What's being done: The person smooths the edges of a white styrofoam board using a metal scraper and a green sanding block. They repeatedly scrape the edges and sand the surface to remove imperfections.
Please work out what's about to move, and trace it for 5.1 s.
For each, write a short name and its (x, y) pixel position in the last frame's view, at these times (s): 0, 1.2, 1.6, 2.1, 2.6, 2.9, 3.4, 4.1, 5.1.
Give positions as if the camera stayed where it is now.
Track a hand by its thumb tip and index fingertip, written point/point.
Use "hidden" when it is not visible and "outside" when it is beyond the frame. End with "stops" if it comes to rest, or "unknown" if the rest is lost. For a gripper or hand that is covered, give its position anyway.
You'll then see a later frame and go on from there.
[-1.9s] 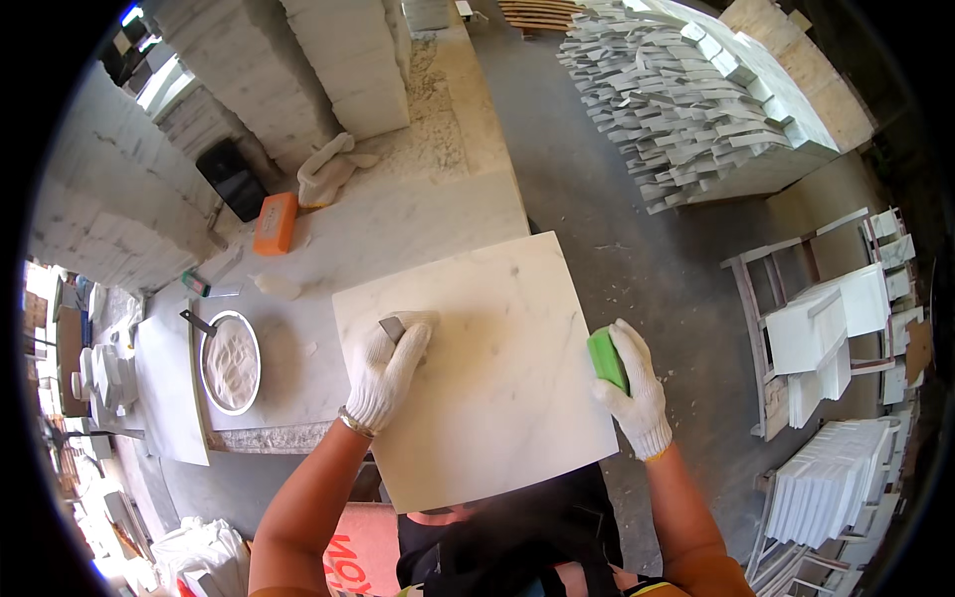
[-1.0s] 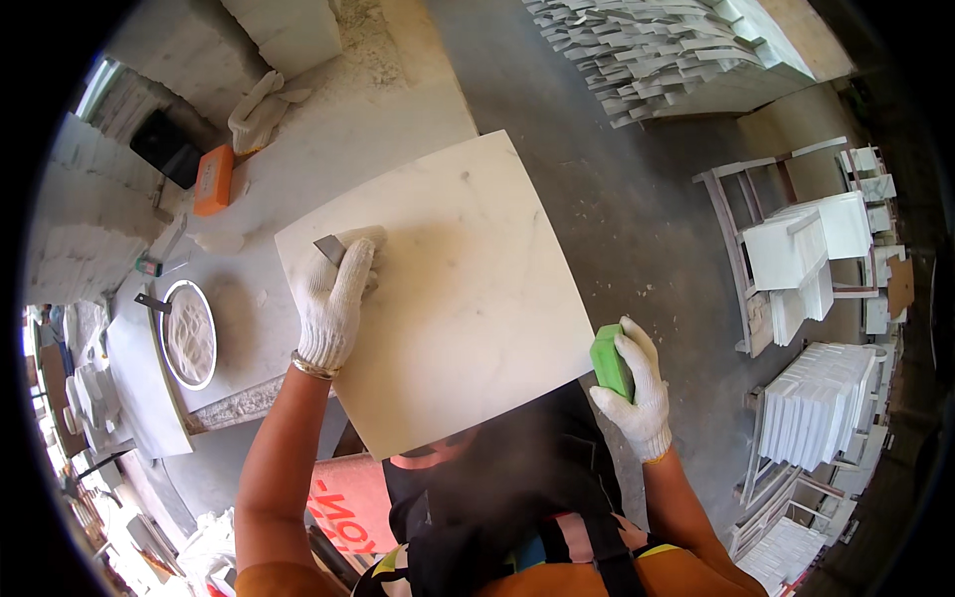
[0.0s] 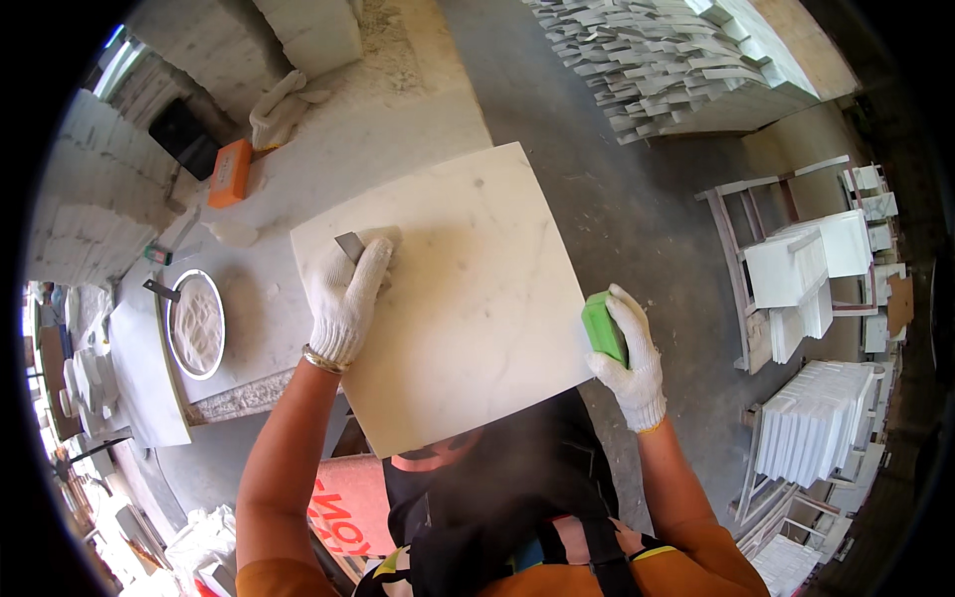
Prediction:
green sanding block: (603, 328) (556, 185) (338, 116) (356, 95) stops
flat metal scraper blade: (351, 246) (366, 238) (365, 247) (354, 240) (349, 230) (346, 225) (287, 370) (323, 429) (334, 434)
left hand: (380, 244)/(390, 243) (392, 242)/(402, 238) (391, 249)/(402, 250) (383, 241)/(394, 237) (378, 230)/(391, 228) (376, 228)/(390, 225) (307, 361)/(331, 346) (334, 429)/(356, 414) (348, 433)/(367, 412)
right hand: (591, 360)/(611, 304) (553, 214)/(564, 152) (392, 163)/(410, 116) (552, 189)/(561, 169) (570, 346)/(587, 291) (648, 342)/(668, 305) (618, 286)/(628, 256) (588, 278)/(578, 269) (618, 303)/(591, 312)

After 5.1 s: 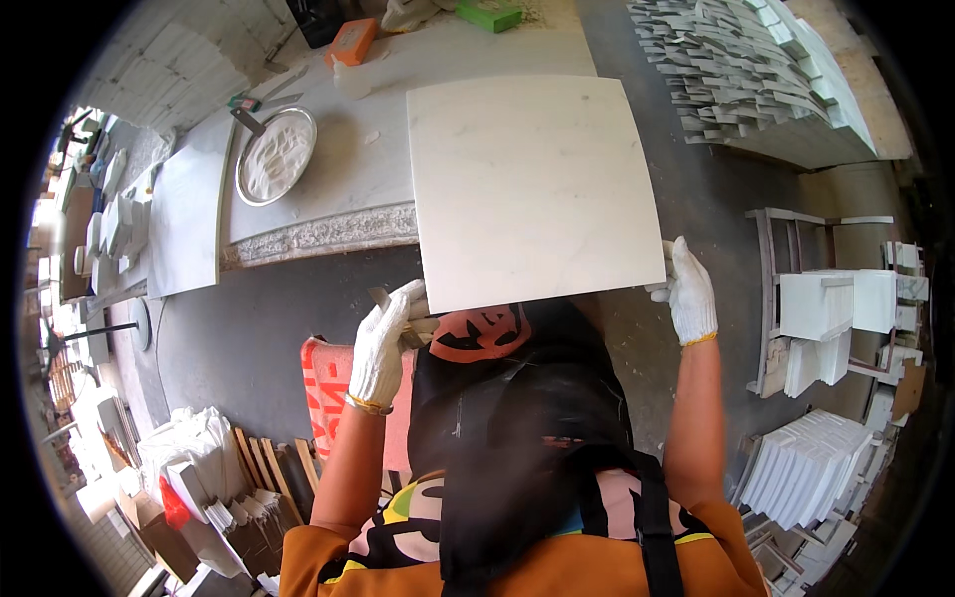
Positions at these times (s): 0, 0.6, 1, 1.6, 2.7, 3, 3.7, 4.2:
white marble-patterned square board: (534, 190) (534, 189) (520, 234) (517, 232) (523, 228) (521, 226) (519, 233) (509, 236)
flat metal scraper blade: (382, 298) (395, 285) (375, 309) (373, 322) (368, 321) (376, 317) (394, 268) (394, 262)
left hand: (400, 297)/(421, 287) (414, 285)/(428, 289) (392, 313)/(404, 315) (388, 325)/(396, 342) (383, 325)/(395, 343) (391, 318)/(402, 335) (409, 269)/(422, 273) (410, 261)/(423, 258)
right hand: (679, 237)/(651, 247) (652, 240)/(631, 256) (606, 334)/(593, 338) (625, 219)/(621, 228) (639, 226)/(634, 211) (620, 235)/(608, 228) (626, 223)/(623, 210) (627, 184)/(635, 166)

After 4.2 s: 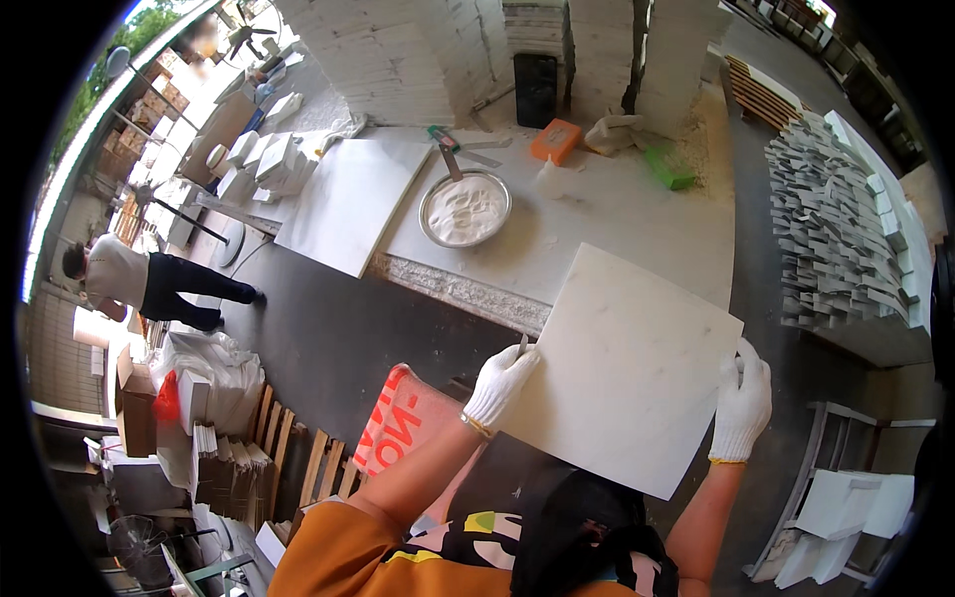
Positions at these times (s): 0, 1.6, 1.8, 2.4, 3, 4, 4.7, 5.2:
white marble-patterned square board: (624, 367) (643, 373) (646, 367) (594, 349) (495, 334) (507, 312) (481, 304) (461, 270)
flat metal scraper blade: (524, 345) hidden hidden (683, 412) (568, 386) (571, 335) (551, 332) (521, 289)
left hand: (538, 351)/(547, 353) (551, 352)/(557, 355) (554, 347)/(560, 350) (479, 347)/(497, 348) (403, 328)/(426, 321) (432, 324)/(461, 318) (436, 239)/(433, 221) (416, 217)/(425, 221)
right hand: (725, 360)/(736, 346) (736, 427)/(737, 417) (727, 441)/(727, 428) (681, 411)/(679, 417) (561, 399)/(572, 388) (565, 354)/(576, 342) (556, 346)/(561, 338) (527, 302)/(532, 289)

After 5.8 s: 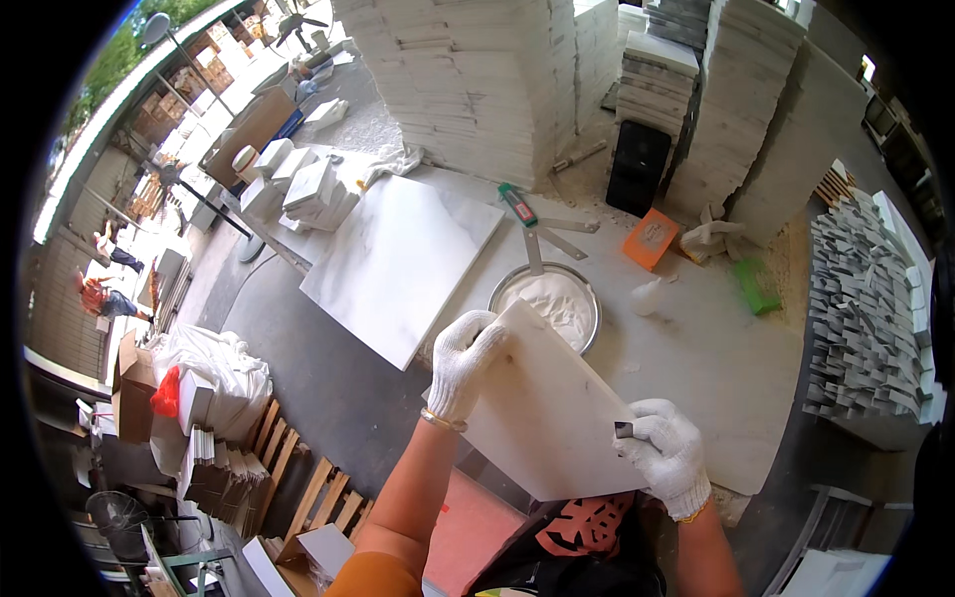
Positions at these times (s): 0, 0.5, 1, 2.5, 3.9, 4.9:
flat metal scraper blade: (624, 430) (591, 305) (562, 291) (541, 300) (540, 305) (568, 316)
right hand: (620, 442)/(628, 430) (608, 329)/(607, 296) (582, 298)/(580, 291) (569, 313)/(563, 292) (569, 305)/(557, 304) (584, 321)/(584, 315)

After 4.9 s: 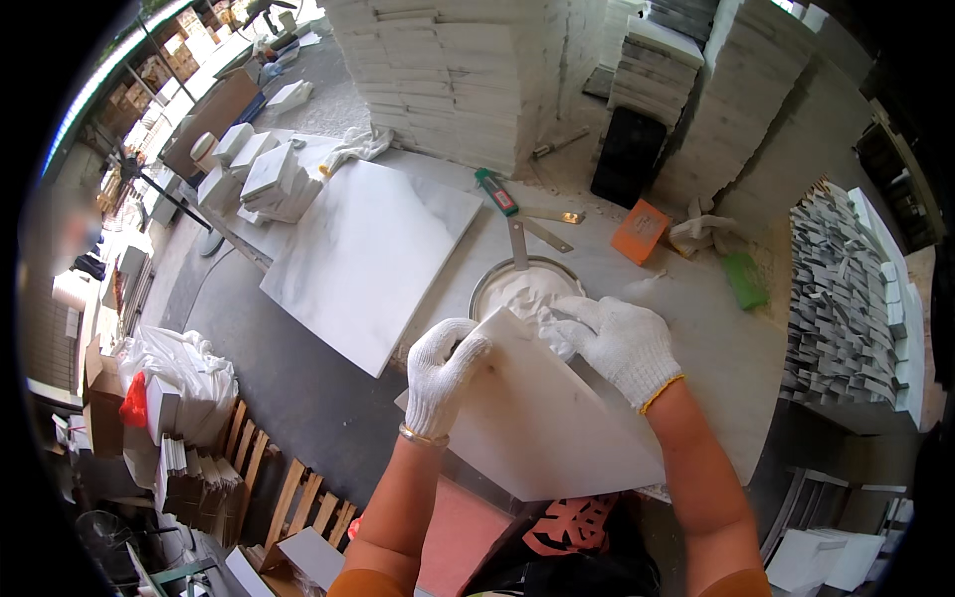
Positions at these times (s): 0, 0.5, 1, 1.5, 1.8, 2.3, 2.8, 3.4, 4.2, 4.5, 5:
flat metal scraper blade: (558, 315) (583, 325) (583, 325) (583, 325) (583, 325) (583, 325) (583, 325) (583, 325) (583, 325) (583, 325) (577, 309)
small translucent squeeze bottle: (640, 291) (649, 292) (615, 297) (577, 308) (568, 310) (558, 313) (551, 315) (541, 315) (641, 288) stops
right hand: (575, 320)/(573, 313) (644, 307)/(653, 286) (619, 316)/(618, 287) (593, 325)/(589, 291) (589, 327)/(586, 290) (589, 326)/(584, 292) (592, 325)/(585, 290) (591, 323)/(586, 290) (633, 304)/(637, 286) (666, 309)/(675, 287) (607, 319)/(601, 299)

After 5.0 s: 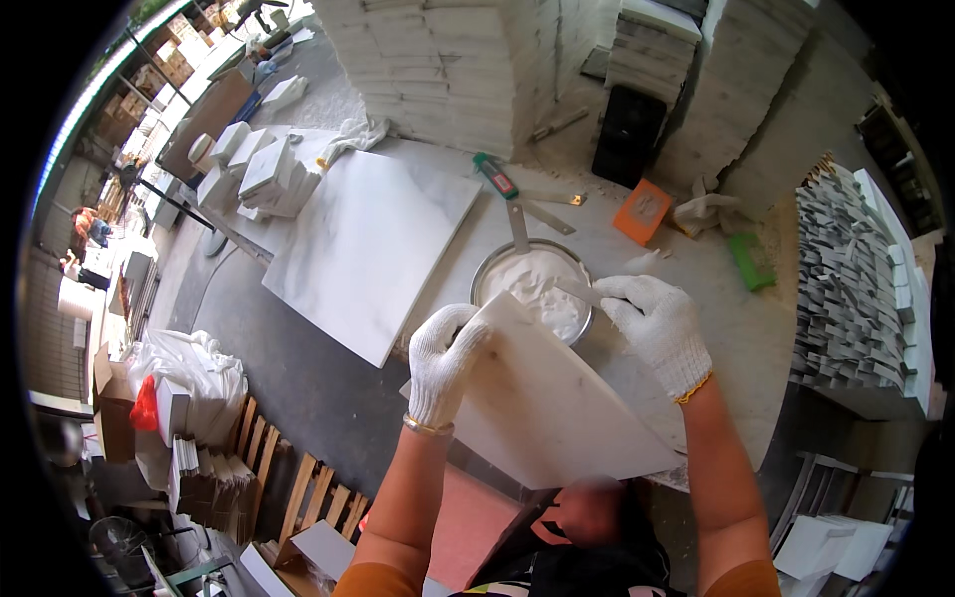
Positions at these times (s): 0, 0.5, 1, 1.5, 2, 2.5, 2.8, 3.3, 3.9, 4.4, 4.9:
flat metal scraper blade: (579, 293) (567, 292) (554, 289) (546, 292) (553, 283) (582, 319) stops
small translucent squeeze bottle: (642, 266) (642, 266) (642, 266) (642, 266) (642, 266) (642, 266) (644, 270) (567, 290) (542, 300) (532, 305) (529, 305)
right hand: (609, 303)/(603, 282) (590, 297)/(579, 283) (595, 304)/(583, 282) (590, 306)/(578, 283) (599, 299)/(588, 273) (627, 312)/(635, 301) (639, 281)/(654, 258) (589, 319)/(584, 269) (577, 319)/(581, 287) (569, 321)/(571, 283) (566, 316)/(568, 280)

